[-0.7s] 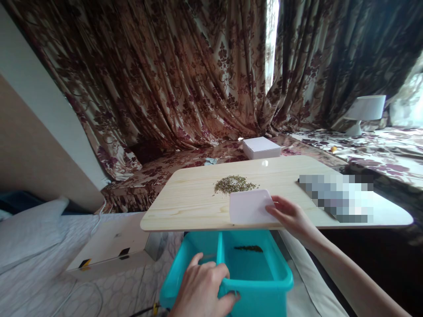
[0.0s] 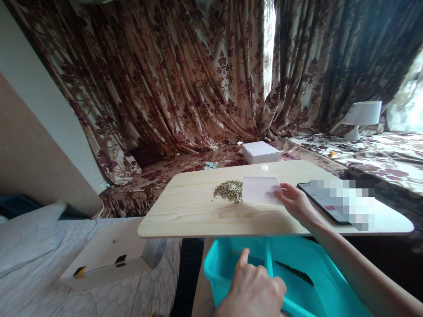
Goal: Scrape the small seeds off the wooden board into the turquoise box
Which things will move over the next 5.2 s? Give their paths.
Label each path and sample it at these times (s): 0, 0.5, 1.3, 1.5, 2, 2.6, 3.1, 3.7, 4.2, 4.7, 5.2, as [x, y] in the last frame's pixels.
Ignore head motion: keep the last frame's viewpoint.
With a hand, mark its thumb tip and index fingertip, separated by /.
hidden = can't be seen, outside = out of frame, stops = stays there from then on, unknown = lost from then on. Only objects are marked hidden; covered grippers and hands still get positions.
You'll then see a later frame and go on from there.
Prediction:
white plastic scraper: [261, 190] [253, 192] [250, 193] [250, 191] [250, 192] [248, 195] [247, 197] [248, 200] [252, 200] [250, 194] [246, 195]
turquoise two-compartment box: [278, 280] [276, 282] [274, 281] [274, 281] [273, 282] [270, 283] [221, 280] [215, 278] [217, 279] stops
left hand: outside/[272, 295] [286, 315]/[272, 294] outside/[272, 296] outside/[269, 295] outside/[270, 297] outside/[266, 297] [228, 309]/[222, 298] [222, 299]/[218, 292] [224, 300]/[218, 294] [225, 300]/[220, 295] [226, 301]/[220, 291]
right hand: [272, 190]/[273, 188] [264, 191]/[264, 189] [262, 192]/[261, 190] [260, 190]/[260, 188] [261, 191]/[262, 189] [259, 195]/[260, 191] [258, 197]/[259, 194] [259, 200]/[260, 197] [266, 200]/[266, 198] [262, 193]/[262, 191] [257, 194]/[256, 191]

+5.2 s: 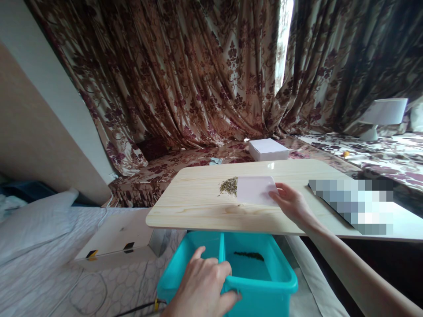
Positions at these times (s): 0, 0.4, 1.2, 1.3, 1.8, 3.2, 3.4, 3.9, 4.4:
white plastic scraper: [256, 191] [255, 192] [256, 195] [257, 195] [255, 195] [230, 207] [227, 214] [276, 189] [274, 190]
turquoise two-compartment box: [228, 270] [228, 268] [226, 269] [226, 269] [223, 267] [202, 266] [195, 268] [257, 270] [253, 266]
left hand: [235, 293]/[229, 283] [234, 291]/[229, 284] [235, 292]/[229, 279] [234, 291]/[228, 279] [232, 287]/[226, 283] [205, 286]/[202, 280] [201, 290]/[196, 284] [266, 304]/[256, 285] [264, 298]/[255, 281]
right hand: [268, 191]/[268, 188] [269, 192]/[269, 189] [269, 194]/[268, 191] [269, 194]/[269, 192] [268, 194]/[268, 192] [241, 205]/[242, 204] [243, 209]/[243, 208] [290, 190]/[290, 187] [286, 190]/[286, 189]

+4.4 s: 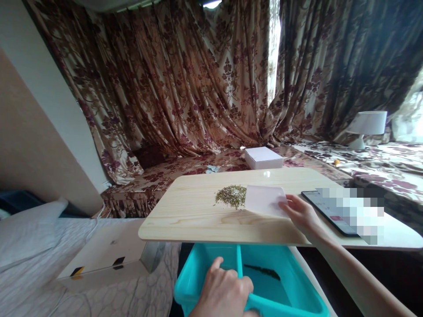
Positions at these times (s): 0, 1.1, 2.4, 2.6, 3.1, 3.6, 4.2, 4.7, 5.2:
white plastic scraper: [266, 201] [244, 223] [262, 199] [264, 199] [260, 200] [262, 200] [264, 202] [263, 204] [258, 208]
turquoise two-compartment box: [247, 282] [265, 288] [227, 289] [226, 289] [223, 287] [222, 286] stops
left hand: outside/[249, 299] outside/[262, 295] outside/[227, 308] outside/[226, 306] outside/[224, 307] outside/[223, 308] outside/[223, 305] outside/[221, 307] outside/[219, 303]
right hand: [278, 201]/[278, 200] [258, 224]/[258, 223] [275, 200]/[275, 198] [276, 200]/[276, 198] [273, 201]/[272, 199] [274, 201]/[274, 198] [275, 201]/[276, 200] [275, 205]/[276, 203] [270, 208]/[271, 205]

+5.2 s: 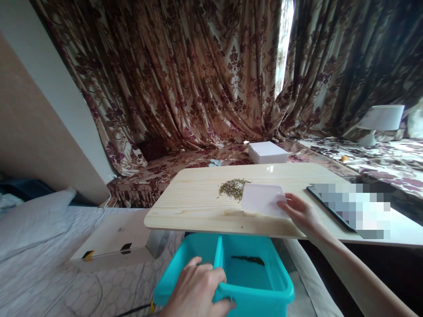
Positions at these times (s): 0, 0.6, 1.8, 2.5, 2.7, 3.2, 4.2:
white plastic scraper: [264, 200] [258, 209] [267, 196] [263, 194] [262, 193] [262, 193] [267, 199]
turquoise two-compartment box: [224, 273] [220, 274] [235, 275] stops
left hand: [229, 305]/[224, 287] [224, 297]/[221, 289] [239, 307]/[234, 294] [240, 303]/[234, 291] [239, 305]/[234, 289] [240, 304]/[232, 294] [239, 303]/[231, 296]
right hand: [277, 200]/[277, 198] [272, 209]/[271, 206] [280, 196]/[280, 195] [275, 194]/[275, 192] [275, 193]/[274, 190] [275, 193]/[275, 191] [279, 199]/[280, 196]

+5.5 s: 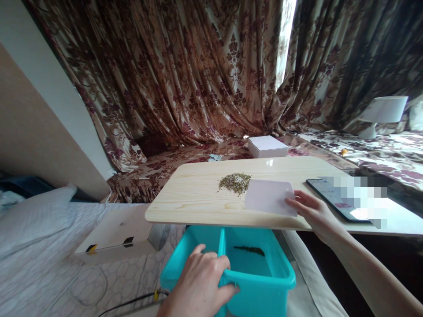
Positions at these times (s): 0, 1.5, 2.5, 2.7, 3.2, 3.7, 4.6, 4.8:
white plastic scraper: [270, 197] [263, 189] [261, 192] [273, 182] [273, 182] [272, 183] stops
turquoise two-compartment box: [228, 265] [271, 272] [261, 271] [239, 265] [233, 265] stops
left hand: [234, 285]/[228, 282] [286, 300]/[271, 279] [273, 298]/[260, 279] [249, 294]/[240, 279] [238, 292]/[233, 280] [237, 292]/[233, 279] [235, 288]/[232, 281] [235, 289]/[233, 282]
right hand: [286, 197]/[284, 195] [276, 190]/[278, 188] [277, 195]/[277, 193] [285, 184]/[286, 181] stops

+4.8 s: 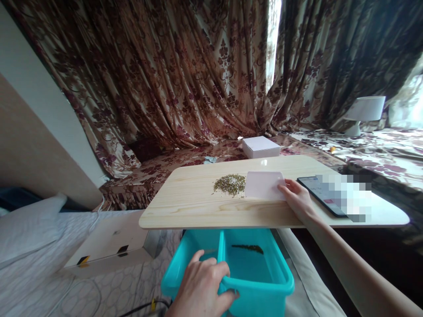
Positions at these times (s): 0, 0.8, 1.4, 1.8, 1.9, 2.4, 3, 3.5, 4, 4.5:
white plastic scraper: [264, 186] [264, 187] [260, 187] [265, 187] [264, 188] [262, 190] [266, 199] [260, 187] [258, 190] [262, 195]
right hand: [278, 185]/[277, 182] [278, 185]/[277, 182] [275, 185]/[273, 183] [279, 184]/[278, 181] [278, 185]/[277, 182] [275, 186]/[273, 184] [278, 187]/[274, 186] [273, 186]/[273, 183] [271, 187]/[271, 184] [276, 195]/[275, 191]

